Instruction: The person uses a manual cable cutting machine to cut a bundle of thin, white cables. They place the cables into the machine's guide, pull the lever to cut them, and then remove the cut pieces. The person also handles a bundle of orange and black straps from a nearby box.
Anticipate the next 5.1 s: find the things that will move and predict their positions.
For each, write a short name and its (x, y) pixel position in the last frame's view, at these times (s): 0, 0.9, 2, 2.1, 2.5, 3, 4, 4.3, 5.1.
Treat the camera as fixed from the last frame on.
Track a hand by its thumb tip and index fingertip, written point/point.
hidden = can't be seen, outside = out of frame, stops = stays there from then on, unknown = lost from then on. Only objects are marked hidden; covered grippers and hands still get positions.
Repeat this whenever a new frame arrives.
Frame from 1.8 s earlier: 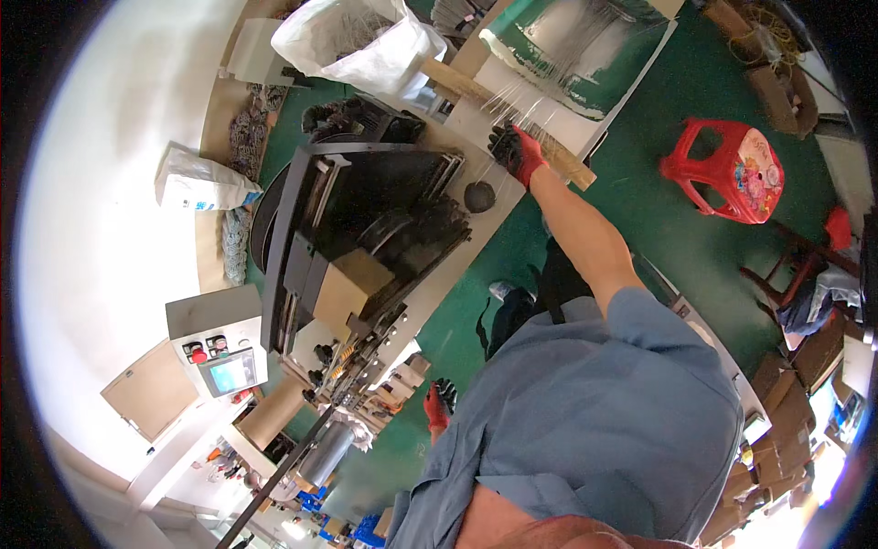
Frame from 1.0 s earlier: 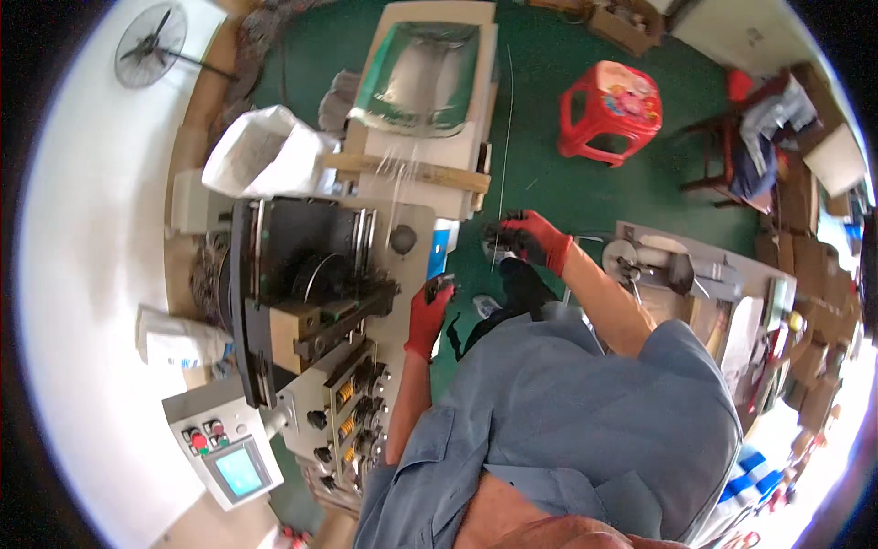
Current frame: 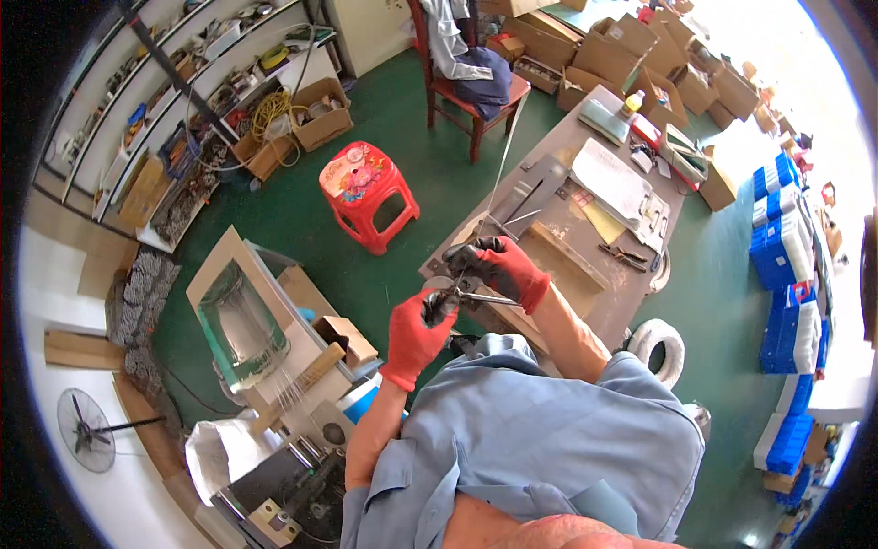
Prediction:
thin silvery-white wire: (499, 178) (478, 252) (438, 261) (424, 258) (342, 310) (285, 330) (321, 340) (337, 360) (420, 458)
left hand: (456, 308)/(443, 296) (426, 338)/(420, 314) (406, 368)/(390, 357) (402, 366)/(384, 356) (372, 410)/(357, 411) (333, 415)/(327, 419) (355, 321)/(359, 331) (354, 313)/(355, 326) (394, 341)/(401, 351)
right hand: (471, 251)/(458, 254) (541, 174)/(526, 176) (481, 124)/(468, 130) (455, 117)/(442, 124) (313, 173)/(306, 182) (230, 219)/(232, 230) (261, 284)/(260, 286) (246, 275)/(247, 272) (218, 277)/(214, 284)

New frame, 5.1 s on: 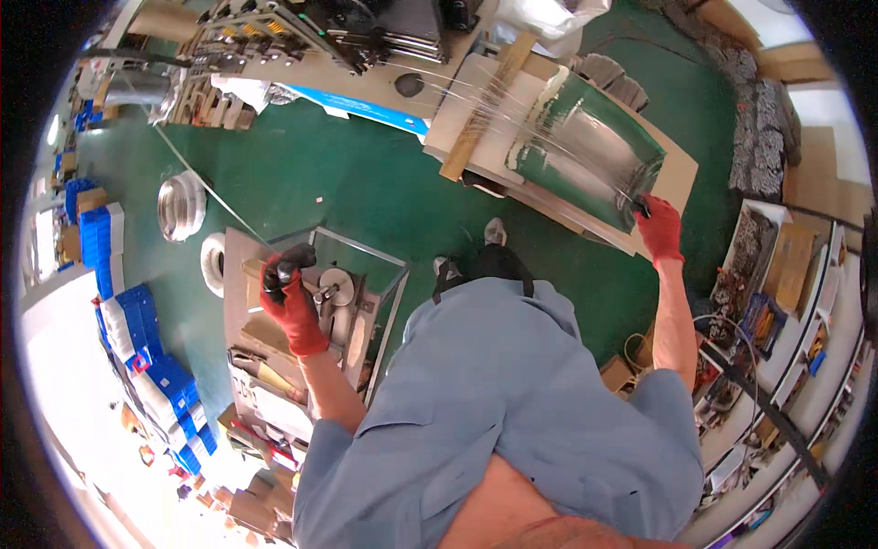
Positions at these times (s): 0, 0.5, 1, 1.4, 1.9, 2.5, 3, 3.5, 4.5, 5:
thin silvery-white wire: (206, 188) (268, 261) (362, 279) (333, 359) (285, 415) hidden hidden hidden hidden (275, 399)
left hand: (287, 266)/(288, 254) (330, 333)/(316, 323) (406, 370)/(393, 368) (373, 402)/(362, 399) (326, 447)/(322, 444) (347, 447)/(349, 443) (340, 444)/(339, 440) (298, 425)/(300, 420) (299, 423)/(300, 418) (305, 432)/(306, 427)
right hand: (635, 210)/(640, 198) (579, 178)/(579, 162) (409, 299)/(372, 310) (389, 351)/(371, 346) (329, 333)/(331, 341) (380, 351)/(392, 342) (353, 396)/(340, 377) (314, 367)/(320, 356) (319, 357)/(328, 345) (326, 355)/(327, 349)

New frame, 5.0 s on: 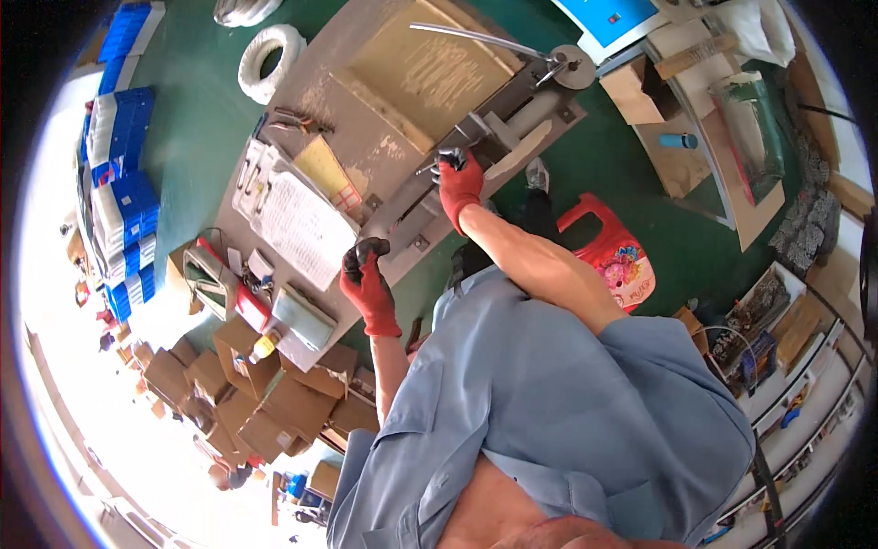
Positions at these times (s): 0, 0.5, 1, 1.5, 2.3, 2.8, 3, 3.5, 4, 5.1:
thin silvery-white wire: (343, 178) (324, 167) (333, 172) (346, 155) (347, 161) (348, 166) (355, 151) (377, 132) (456, 154) (556, 133)
metal sliding stop block with locking rod: (484, 136) (493, 131) (492, 134) (489, 132) (485, 135) (463, 153) (448, 168) stops
left hand: (367, 252)/(372, 243) (371, 247)/(380, 241) (373, 244)/(381, 239) (379, 225)/(383, 218) (385, 231)/(391, 227) (386, 232)/(391, 228) (389, 227)/(394, 223) (411, 234)/(414, 229) (495, 245)/(490, 237) (500, 224)/(489, 212)
right hand: (438, 159)/(442, 152) (450, 147)/(454, 147) (441, 151)/(452, 153) (465, 165)/(480, 161) (496, 148)/(507, 116) (472, 159)/(482, 145) (457, 178)/(466, 160) (560, 161)/(563, 150) (606, 145)/(602, 126) (626, 80)/(608, 68)

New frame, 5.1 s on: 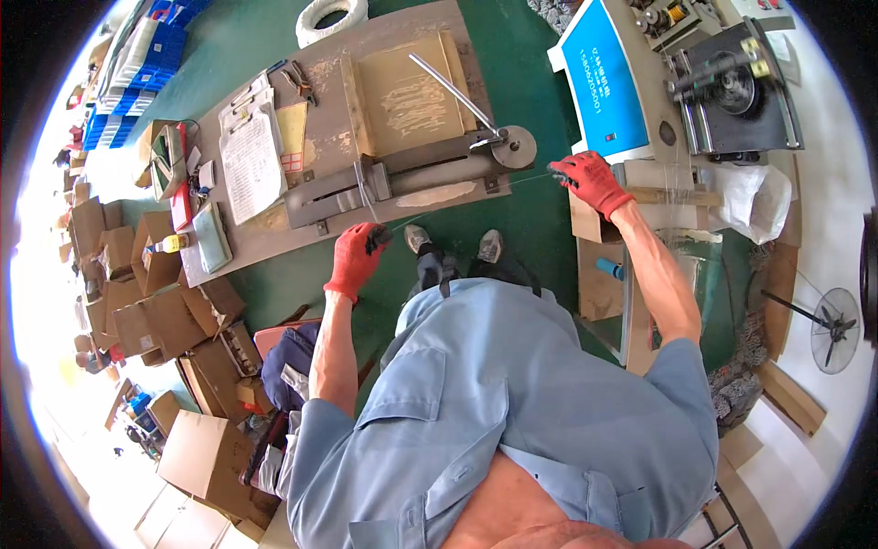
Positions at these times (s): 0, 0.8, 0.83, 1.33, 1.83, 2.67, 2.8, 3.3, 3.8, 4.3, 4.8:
thin silvery-white wire: (469, 194) (486, 149) (488, 150) (513, 146) (515, 144) (515, 144) (513, 144) (515, 145) (508, 159) (507, 178) (507, 182)
left hand: (383, 243)/(380, 229) (420, 211)/(416, 202) (423, 211)/(419, 202) (475, 231)/(478, 227) (487, 239)/(489, 237) (490, 244)/(492, 242) (490, 243)/(493, 243) (494, 247)/(494, 246) (484, 258)/(485, 251) (489, 260)/(488, 256) (493, 255)/(492, 257)
right hand: (564, 181)/(552, 164) (572, 142)/(573, 134) (574, 146)/(575, 138) (560, 199)/(563, 200) (515, 224)/(511, 224) (508, 211)/(506, 212) (506, 212)/(505, 212) (505, 212)/(506, 209) (505, 196)/(505, 193) (501, 153)/(523, 154) (507, 147)/(518, 147)

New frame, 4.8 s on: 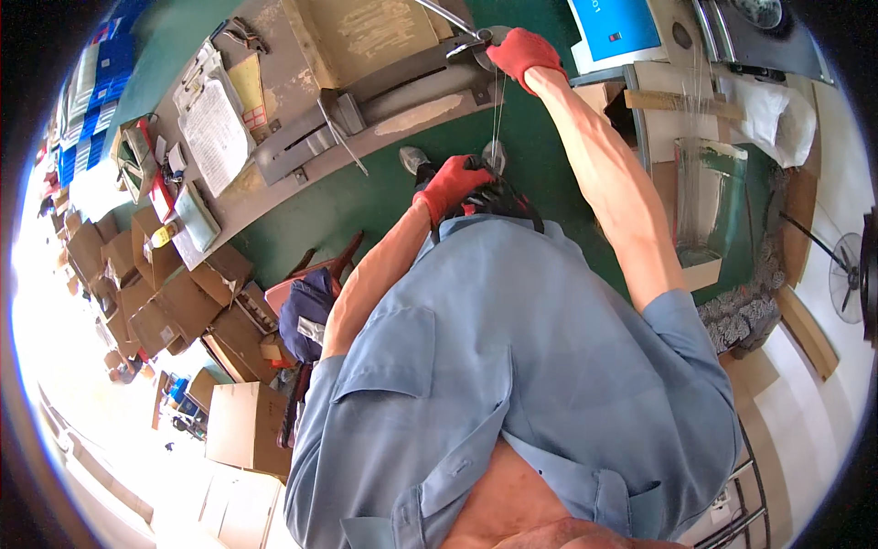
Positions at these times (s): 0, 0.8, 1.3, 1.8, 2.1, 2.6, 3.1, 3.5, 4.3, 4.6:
thin silvery-white wire: (499, 91) (497, 96) (491, 98) (482, 102) (464, 102) (454, 88) (451, 79) (443, 81) (452, 78) (454, 78)
metal sliding stop block with locking rod: (343, 113) (343, 113) (343, 113) (343, 113) (343, 113) (358, 114) (372, 109) (382, 105) stops
left hand: (492, 175)/(492, 176) (492, 174)/(487, 171) (474, 174)/(474, 170) (460, 170)/(461, 167) (409, 154)/(405, 143) (356, 151)/(342, 98) (369, 144)/(355, 88) (372, 141)/(365, 87) stops
right hand: (494, 51)/(507, 50) (492, 46)/(503, 48) (497, 91)/(511, 102) (464, 130)/(467, 131) (446, 121)/(447, 123) (435, 92)/(434, 95) (429, 84)/(436, 87) (423, 86)/(429, 85) stops

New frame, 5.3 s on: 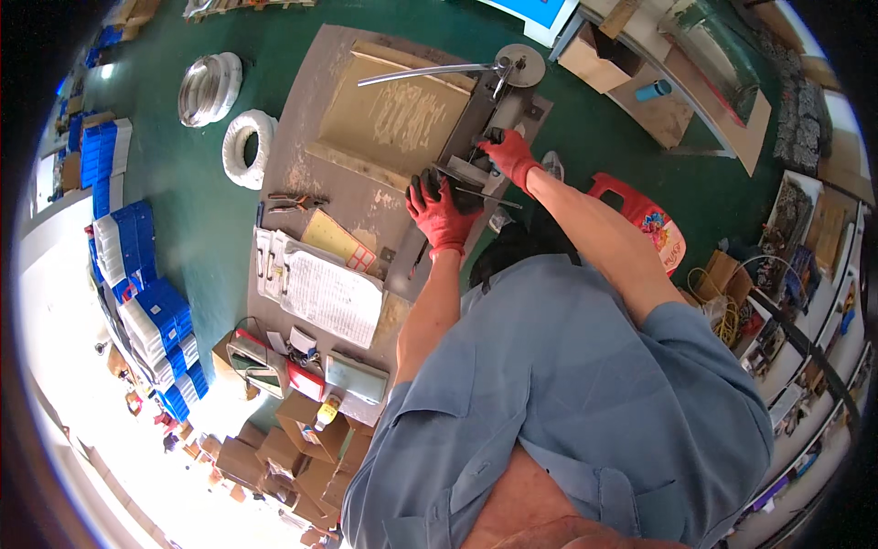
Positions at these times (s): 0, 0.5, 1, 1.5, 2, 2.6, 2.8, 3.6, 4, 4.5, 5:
left hand: (481, 206)/(446, 175) (481, 207)/(445, 175) (480, 208)/(446, 176) (479, 209)/(444, 175) (479, 208)/(446, 175) (480, 209)/(446, 174) (480, 208)/(446, 174) (480, 205)/(444, 173) (482, 207)/(445, 174) (483, 208)/(445, 173) (482, 211)/(429, 181)

